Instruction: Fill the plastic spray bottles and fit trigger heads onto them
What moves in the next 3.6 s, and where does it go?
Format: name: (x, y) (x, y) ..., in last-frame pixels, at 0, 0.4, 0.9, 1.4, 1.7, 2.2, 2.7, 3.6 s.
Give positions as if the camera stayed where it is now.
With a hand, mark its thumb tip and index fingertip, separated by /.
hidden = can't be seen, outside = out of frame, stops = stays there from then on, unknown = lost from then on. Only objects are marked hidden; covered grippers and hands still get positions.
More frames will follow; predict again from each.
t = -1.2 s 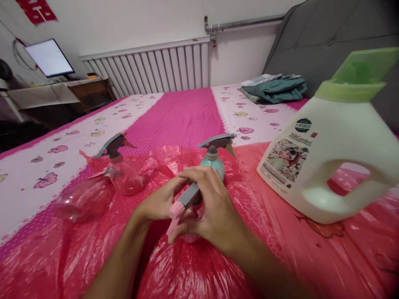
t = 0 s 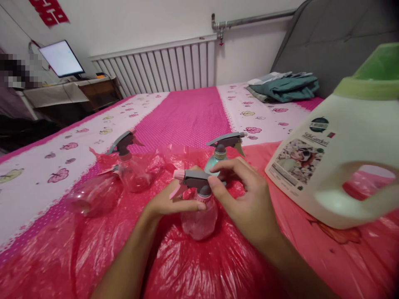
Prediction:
grey trigger head with pink nozzle: (197, 179) (204, 178) (210, 178) (208, 180) (205, 193) (201, 197) (207, 198) (208, 193)
left hand: (207, 207)/(206, 190) (209, 207)/(212, 181) (211, 212)/(217, 191) (210, 219)/(216, 201) (203, 227)/(209, 204) (200, 232)/(205, 211) (207, 231)/(211, 209) (203, 225)/(207, 205)
right hand: (211, 176)/(210, 175) (211, 181)/(218, 176) (216, 187)/(209, 169) (208, 189)/(202, 169) (206, 191)/(199, 156) (199, 227)/(187, 171) (191, 225)/(201, 175) (227, 194)/(226, 188)

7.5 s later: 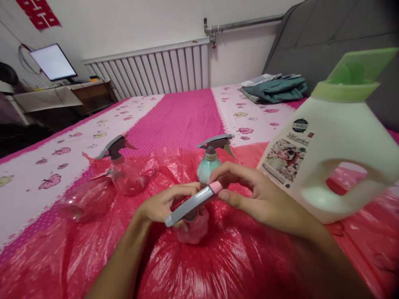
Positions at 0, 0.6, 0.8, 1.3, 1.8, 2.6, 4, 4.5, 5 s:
grey trigger head with pink nozzle: (193, 204) (200, 211) (201, 213) (189, 213) (197, 204) (201, 211) (193, 200) (199, 202) (189, 211)
left hand: (191, 240)/(198, 214) (193, 237)/(195, 215) (193, 235)/(196, 214) (196, 222)/(200, 207) (202, 229)/(212, 213) unknown
right hand: (212, 194)/(210, 188) (220, 224)/(196, 197) (222, 224)/(182, 201) (185, 221)/(185, 206) (178, 206)/(190, 197) (192, 206)/(172, 189) (193, 206)/(215, 200) (200, 201)/(191, 191) (212, 228)/(179, 243)

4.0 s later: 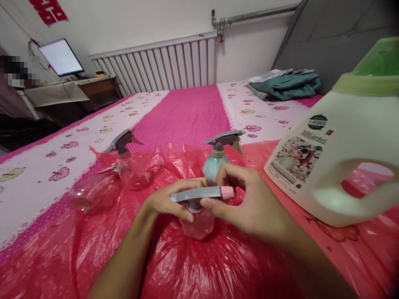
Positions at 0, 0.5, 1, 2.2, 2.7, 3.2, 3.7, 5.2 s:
grey trigger head with pink nozzle: (201, 196) (208, 198) (198, 207) (190, 220) (193, 203) (208, 193) (209, 192) (195, 192)
left hand: (196, 228)/(199, 205) (199, 219)/(207, 199) (199, 217)/(203, 212) (193, 229)/(192, 212) unknown
right hand: (201, 202)/(224, 197) (209, 197)/(199, 187) (221, 225)/(188, 238) (191, 225)/(184, 208) (175, 203)/(200, 204) (196, 189)/(201, 190) (197, 193)/(197, 180) (184, 209)/(206, 185)

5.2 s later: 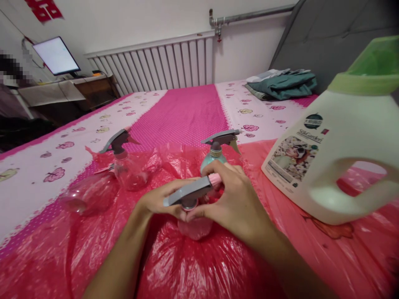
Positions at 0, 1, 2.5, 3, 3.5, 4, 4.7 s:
clear pink spray bottle: (195, 222) (195, 222) hidden hidden (200, 213) (200, 209) (196, 208)
grey trigger head with pink nozzle: (192, 192) (194, 198) (189, 199) (200, 196) (199, 172) (203, 167) (200, 167)
left hand: (187, 229)/(210, 194) (187, 227)/(199, 208) unknown
right hand: (181, 210)/(203, 185) (219, 211)/(220, 216) (172, 217)/(179, 177) (180, 202)/(195, 180) (204, 176)/(202, 167) (208, 175)/(206, 167) (198, 190)/(197, 176)

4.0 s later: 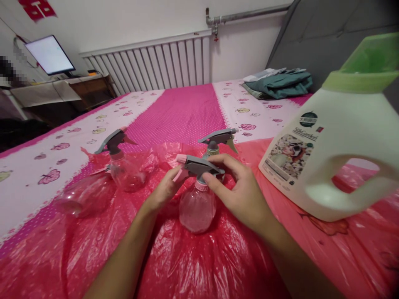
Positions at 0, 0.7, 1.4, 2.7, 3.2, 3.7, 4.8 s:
clear pink spray bottle: (197, 208) (193, 208) (186, 216) (184, 218) (182, 219) (185, 216) (183, 212)
grey trigger head with pink nozzle: (199, 167) (197, 167) (192, 181) (185, 186) (184, 186) (194, 179) (204, 178)
left hand: (182, 171)/(195, 168) (182, 166)/(191, 175) (188, 166)/(199, 168) (193, 180)/(201, 164) (194, 183)/(201, 163) (188, 211)/(206, 170) (194, 196)/(203, 158)
right hand: (205, 174)/(202, 167) (195, 190)/(194, 176) (197, 198)/(185, 202) (188, 201)/(183, 175) (179, 204)/(187, 175) (181, 203)/(195, 174) (214, 202)/(197, 171)

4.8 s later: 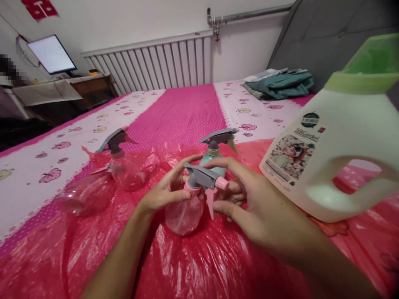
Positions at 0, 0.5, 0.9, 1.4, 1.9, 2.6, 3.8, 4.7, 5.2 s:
clear pink spray bottle: (184, 212) (181, 214) (179, 220) (175, 226) (177, 227) (181, 204) (188, 204) (175, 192) (176, 192)
grey trigger head with pink nozzle: (204, 178) (197, 180) (198, 189) (200, 203) (205, 187) (162, 159) (179, 166) (166, 159) (133, 153)
left hand: (195, 195)/(203, 158) (192, 195)/(202, 165) (191, 204)/(207, 171) (189, 216)/(212, 172) (190, 216)/(213, 172) (164, 187)/(181, 178) (196, 189)/(204, 190) (185, 164)/(183, 168) (152, 158)/(165, 165)
right hand: (215, 202)/(198, 171) (187, 206)/(202, 175) (181, 209)/(185, 174) (174, 227)/(194, 186) (181, 201)/(207, 178) (180, 226)/(183, 168) (188, 219)/(188, 180) (188, 204)/(190, 175) (186, 201)/(193, 178)

